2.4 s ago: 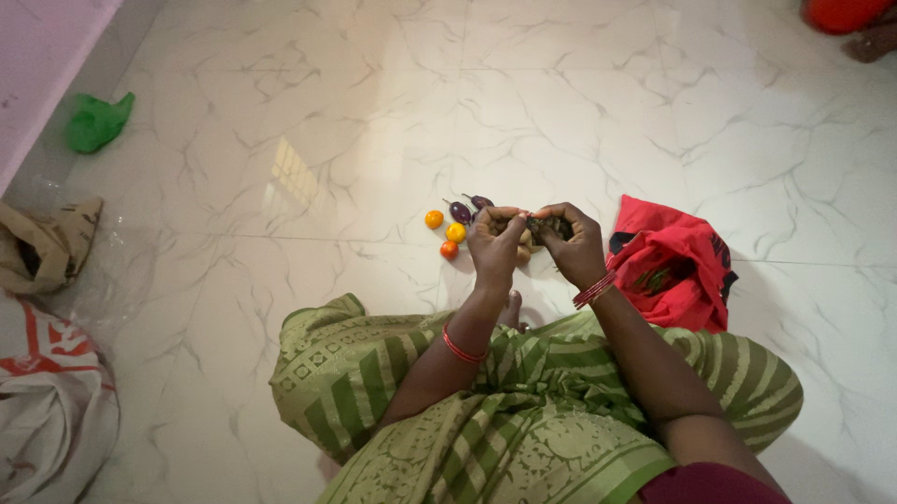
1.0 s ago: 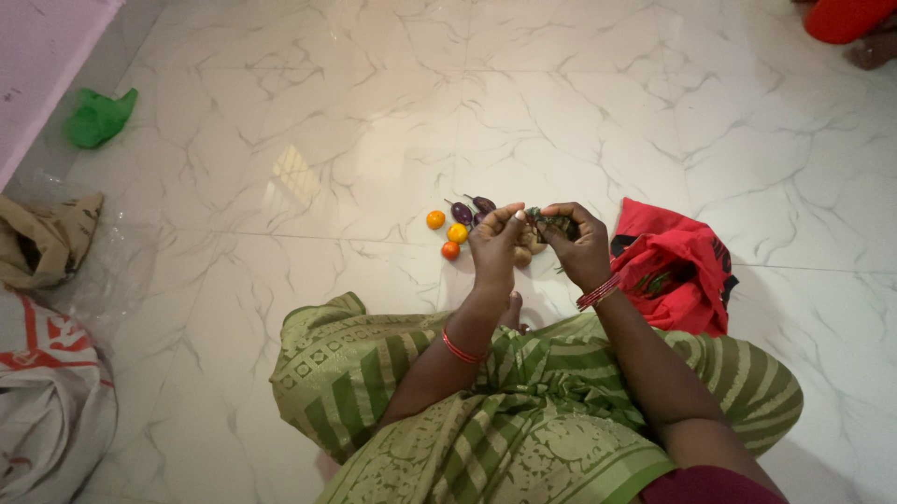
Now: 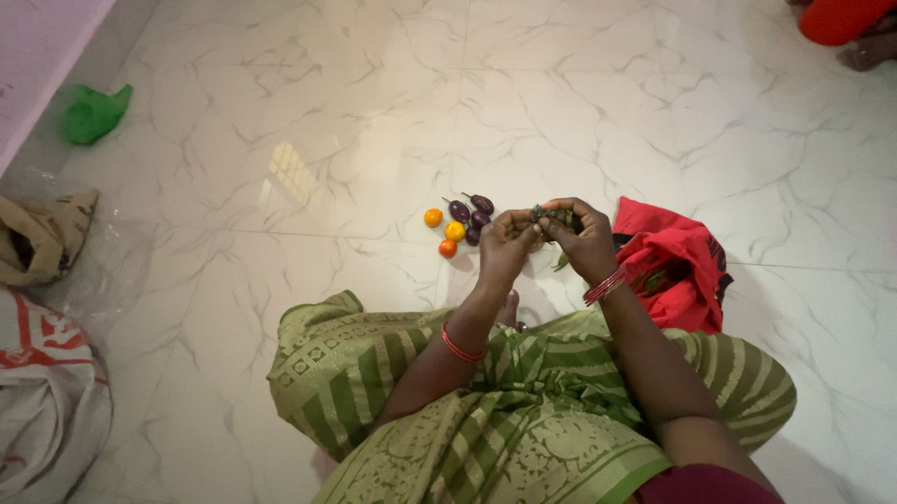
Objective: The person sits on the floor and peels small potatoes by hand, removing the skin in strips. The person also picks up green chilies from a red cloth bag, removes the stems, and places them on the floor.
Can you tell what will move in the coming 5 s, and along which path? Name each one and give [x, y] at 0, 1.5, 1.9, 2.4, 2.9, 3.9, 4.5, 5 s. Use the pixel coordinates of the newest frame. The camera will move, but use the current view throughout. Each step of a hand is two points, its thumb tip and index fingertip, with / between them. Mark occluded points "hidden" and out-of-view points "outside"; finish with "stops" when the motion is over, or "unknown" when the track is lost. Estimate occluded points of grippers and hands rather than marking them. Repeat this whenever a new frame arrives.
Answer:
handful of green chilies: [552, 217] [575, 261] [577, 260] [569, 257] [569, 257] hidden hidden hidden
handful of green chilies: hidden hidden hidden hidden hidden [563, 228] [549, 223] [535, 224]
left hand: [538, 223]/[537, 214] [517, 226]/[516, 218] [519, 228]/[519, 219] [519, 227]/[519, 217] [533, 224]/[534, 217] [544, 233]/[539, 206] [541, 225]/[540, 206] [528, 220]/[524, 199]
right hand: [545, 220]/[544, 209] [568, 265]/[569, 264] [567, 253]/[562, 249] [643, 277]/[648, 273] [635, 274]/[639, 273] [552, 228]/[568, 195] [545, 224]/[543, 214] [537, 236]/[536, 227]

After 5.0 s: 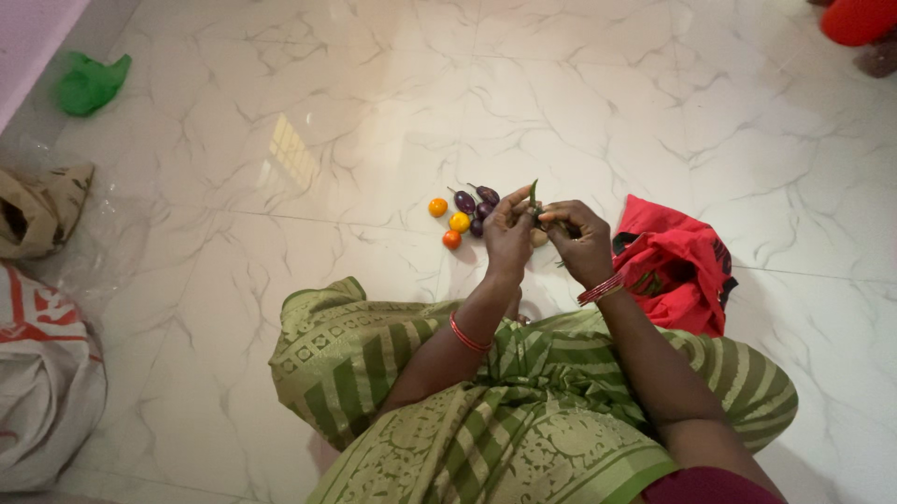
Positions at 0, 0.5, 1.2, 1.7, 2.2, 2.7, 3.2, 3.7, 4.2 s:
handful of green chilies: [542, 213] [562, 213] [551, 215] [554, 212] [564, 214] [571, 211] [552, 216] [551, 217] [585, 189]
left hand: [534, 209]/[531, 187] [547, 226]/[547, 199] [537, 221]/[536, 194] [540, 221]/[541, 194] [556, 228]/[550, 204] [552, 229]/[551, 206] [537, 224]/[539, 198] [547, 224]/[543, 201] [536, 205]/[530, 182]
right hand: [545, 225]/[543, 216] [557, 214]/[560, 202] [548, 218]/[550, 206] [551, 217]/[556, 205] [557, 214]/[562, 204] [563, 209]/[568, 199] [547, 223]/[550, 211] [551, 221]/[554, 209] [603, 196]/[607, 179]

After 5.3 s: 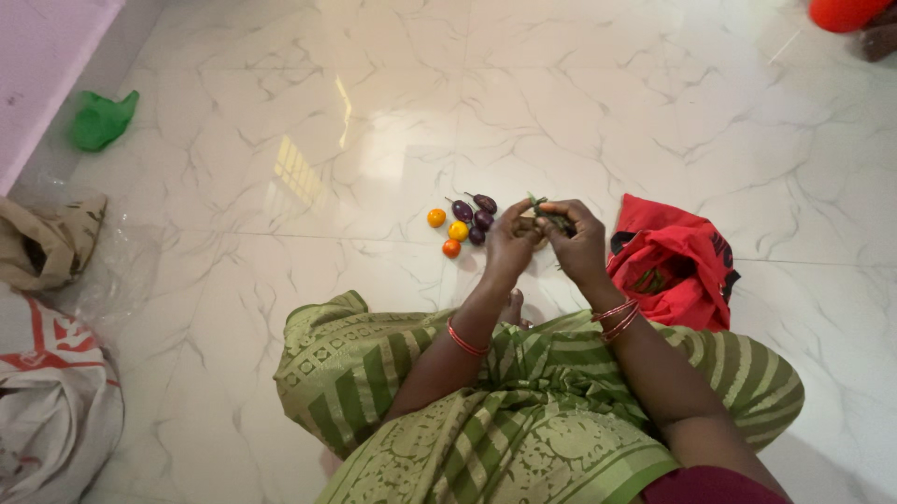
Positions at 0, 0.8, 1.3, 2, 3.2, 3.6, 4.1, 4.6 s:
handful of green chilies: [547, 216] [536, 211] [559, 218] [557, 217] [540, 217] [571, 200] [568, 219] [570, 250]
left hand: [541, 228]/[531, 201] [526, 221]/[520, 189] [541, 241]/[544, 204] [539, 244]/[539, 205] [521, 222]/[517, 193] [510, 204]/[505, 191] [540, 231]/[542, 213] [543, 228]/[546, 214]
right hand: [540, 220]/[544, 207] [536, 225]/[535, 213] [553, 215]/[553, 205] [549, 215]/[551, 206] [531, 228]/[529, 217] [559, 210]/[555, 200] [551, 230]/[557, 213] [567, 245]/[578, 249]

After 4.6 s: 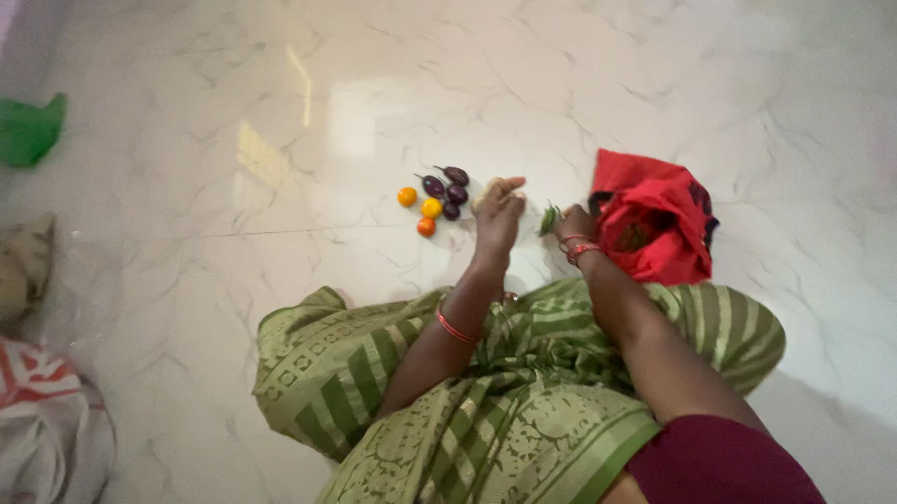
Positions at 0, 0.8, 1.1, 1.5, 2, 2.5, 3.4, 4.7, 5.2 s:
handful of green chilies: hidden hidden hidden hidden hidden hidden [626, 202] [510, 194] [537, 173]
left hand: [521, 199]/[524, 183] [525, 194]/[526, 180] [529, 193]/[529, 179] [531, 194]/[532, 181] [532, 192]/[534, 179] [530, 191]/[531, 178] [554, 207]/[552, 197] [506, 189]/[507, 176] [495, 179]/[488, 160]
right hand: [549, 211]/[561, 214] [610, 191]/[608, 191] [623, 217]/[634, 204] [601, 218]/[614, 209] [604, 216]/[619, 200] [626, 202]/[637, 197] [617, 211]/[611, 198] [514, 202]/[496, 180] [534, 180]/[524, 159]

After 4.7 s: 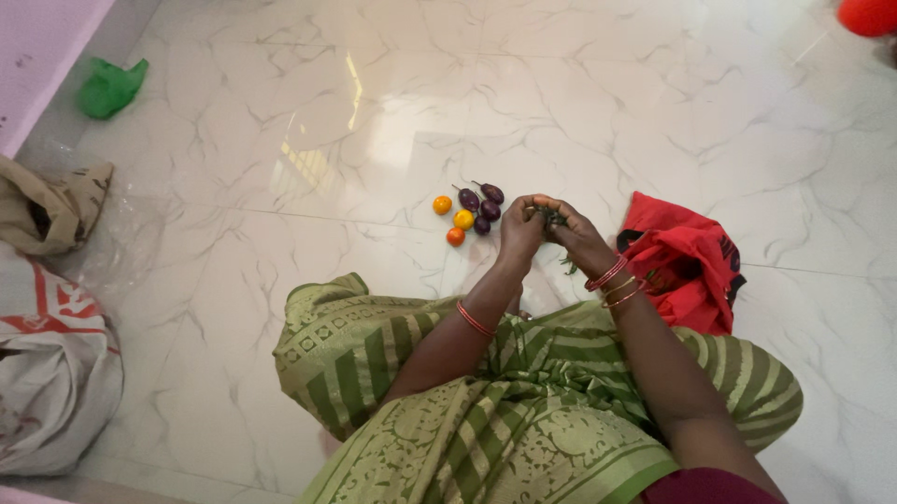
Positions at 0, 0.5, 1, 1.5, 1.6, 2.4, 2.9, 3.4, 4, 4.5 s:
handful of green chilies: [547, 216] [576, 198] [553, 200] [538, 206] [544, 206] [548, 208] [552, 208] [545, 216] [551, 207] [550, 208]
left hand: [543, 211]/[545, 199] [535, 200]/[529, 181] [536, 201]/[534, 185] [522, 197]/[522, 181] [529, 202]/[529, 186] [535, 205]/[534, 192] [536, 200]/[534, 192] [521, 195]/[523, 184] [533, 202]/[537, 192] [534, 207]/[537, 194]
right hand: [550, 223]/[535, 200] [574, 204]/[567, 182] [554, 204]/[552, 190] [541, 218]/[538, 205] [545, 211]/[545, 201] [545, 213]/[544, 201] [546, 214]/[546, 204] [541, 223]/[540, 210] [551, 212]/[551, 200] [550, 215]/[550, 204]

